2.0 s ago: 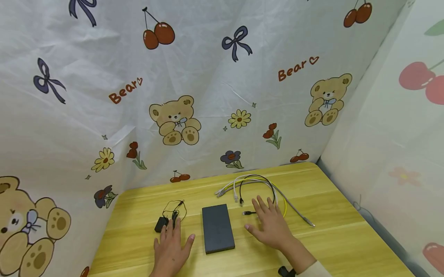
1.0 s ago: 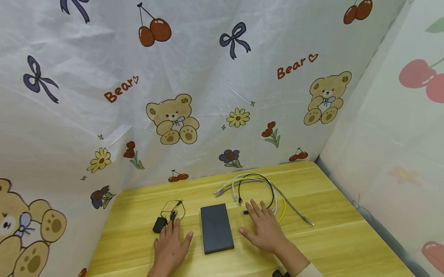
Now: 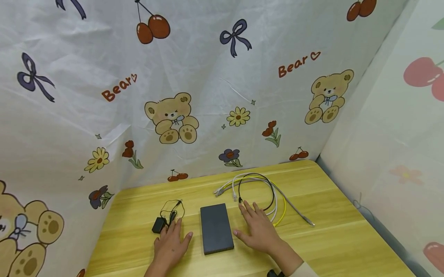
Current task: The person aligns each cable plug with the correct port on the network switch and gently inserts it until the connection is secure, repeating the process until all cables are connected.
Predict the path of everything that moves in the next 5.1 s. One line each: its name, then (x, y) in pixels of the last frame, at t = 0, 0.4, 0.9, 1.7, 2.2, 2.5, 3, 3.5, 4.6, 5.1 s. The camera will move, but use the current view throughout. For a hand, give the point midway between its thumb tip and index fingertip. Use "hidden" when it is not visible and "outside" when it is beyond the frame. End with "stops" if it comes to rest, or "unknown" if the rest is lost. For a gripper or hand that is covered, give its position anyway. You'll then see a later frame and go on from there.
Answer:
left hand: (189, 226) (188, 226) (188, 228) (188, 239) (188, 239) (190, 236) (188, 233) (186, 234) (190, 239) (188, 237)

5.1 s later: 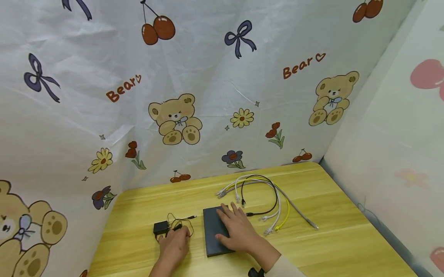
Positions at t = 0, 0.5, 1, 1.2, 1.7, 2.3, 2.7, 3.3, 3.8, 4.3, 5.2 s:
black power adapter with cord: (164, 227) (163, 227) (164, 226) (164, 226) (164, 229) (164, 230) (165, 230) (165, 230) (165, 230) (165, 230) (184, 222)
left hand: (191, 239) (196, 235) (197, 236) (196, 237) (194, 238) (195, 238) (194, 241) (193, 243) (199, 235) (200, 221) (186, 208)
right hand: (218, 224) (198, 228) (196, 233) (197, 234) (201, 218) (203, 213) (204, 210) (210, 198) (206, 202) (196, 206) (189, 216)

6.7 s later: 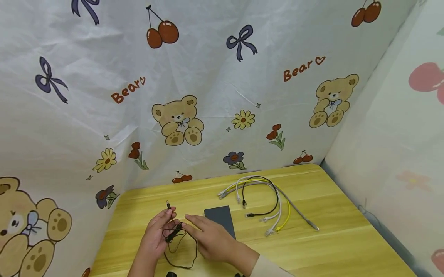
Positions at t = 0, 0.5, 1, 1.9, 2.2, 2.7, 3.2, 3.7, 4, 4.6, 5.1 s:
dark gray network switch: (221, 226) (221, 226) (221, 226) (221, 228) (223, 229) (225, 230) (224, 230) (221, 223) (220, 218) stops
left hand: (176, 210) (173, 221) (185, 234) (193, 240) (194, 241) (196, 240) (200, 241) (201, 239) (202, 236) (204, 232) (204, 237)
right hand: (191, 233) (207, 224) unknown

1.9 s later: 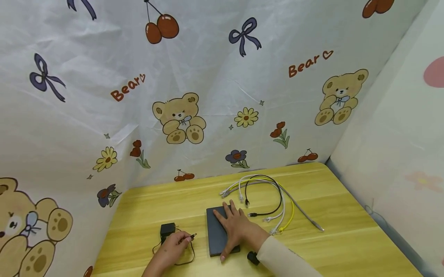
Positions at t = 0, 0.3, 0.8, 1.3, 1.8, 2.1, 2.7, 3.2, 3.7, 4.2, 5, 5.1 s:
dark gray network switch: (222, 231) (224, 232) (226, 233) (225, 233) (222, 227) (221, 221) (220, 220) (218, 223) (216, 225) stops
left hand: (194, 241) (195, 241) (198, 240) (202, 241) (203, 240) (204, 236) (206, 233) (206, 237) (204, 242) (205, 243) (204, 240) (204, 239)
right hand: (218, 233) (219, 235) (219, 237) (218, 234) (217, 228) (218, 222) (217, 222) (215, 223) (213, 227) stops

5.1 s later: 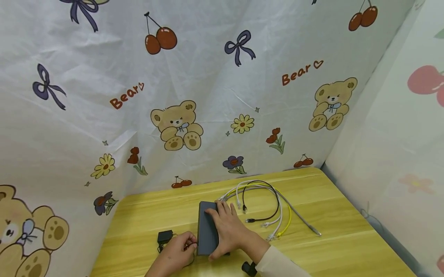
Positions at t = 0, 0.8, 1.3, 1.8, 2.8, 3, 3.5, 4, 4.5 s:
dark gray network switch: (213, 229) (214, 227) (213, 235) (213, 239) stops
left hand: (201, 245) (202, 244) (203, 253) (202, 258) (203, 262) (203, 262) (203, 258) (197, 263) (197, 265)
right hand: (208, 233) (210, 235) (209, 243) (208, 247) stops

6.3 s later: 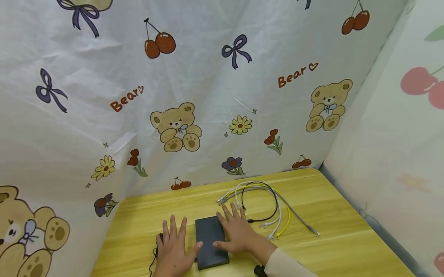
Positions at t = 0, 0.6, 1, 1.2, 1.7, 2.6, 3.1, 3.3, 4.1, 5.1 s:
right hand: (217, 229) (245, 215) (255, 218) (255, 219) (254, 224) (250, 228) (244, 228) (241, 229) (238, 232) (236, 228)

